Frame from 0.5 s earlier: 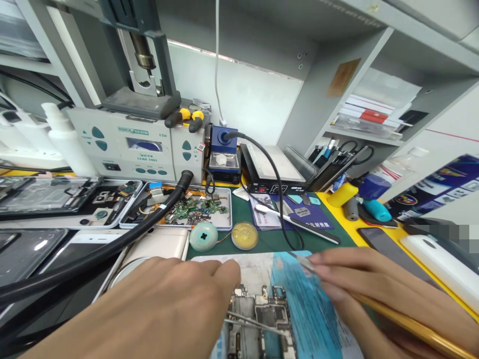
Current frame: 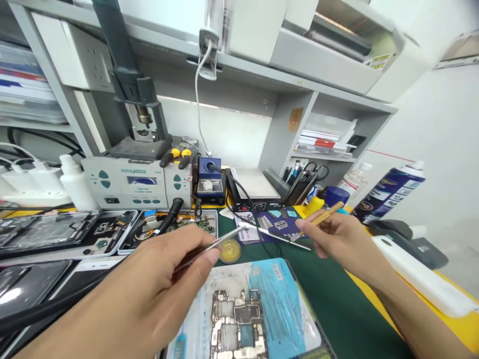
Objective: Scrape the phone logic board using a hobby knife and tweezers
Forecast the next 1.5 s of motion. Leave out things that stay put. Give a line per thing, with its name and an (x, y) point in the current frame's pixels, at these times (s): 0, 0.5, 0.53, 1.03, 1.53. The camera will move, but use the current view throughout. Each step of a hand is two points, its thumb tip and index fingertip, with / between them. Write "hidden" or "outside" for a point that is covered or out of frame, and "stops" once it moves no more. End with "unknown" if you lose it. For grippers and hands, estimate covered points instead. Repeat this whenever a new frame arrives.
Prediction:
gold-handled hobby knife: (322, 217) (291, 263) stops
metal tweezers: (215, 277) (201, 211) (202, 214) (264, 262) (311, 296)
right hand: (290, 226)/(303, 241) (297, 256)/(290, 254) (295, 253)/(289, 250) (252, 298)/(256, 317) (263, 306)/(255, 306)

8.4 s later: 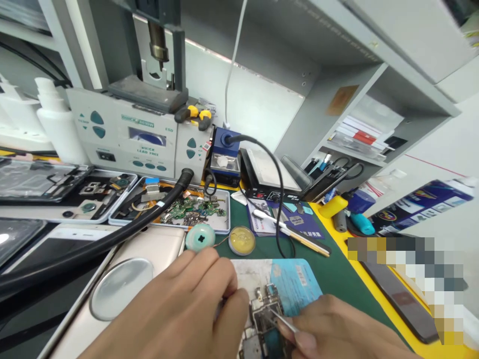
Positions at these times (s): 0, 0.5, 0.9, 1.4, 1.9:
gold-handled hobby knife: (301, 238) (301, 238) (296, 235) (295, 229) (355, 232)
metal tweezers: hidden (343, 256) (314, 267) stops

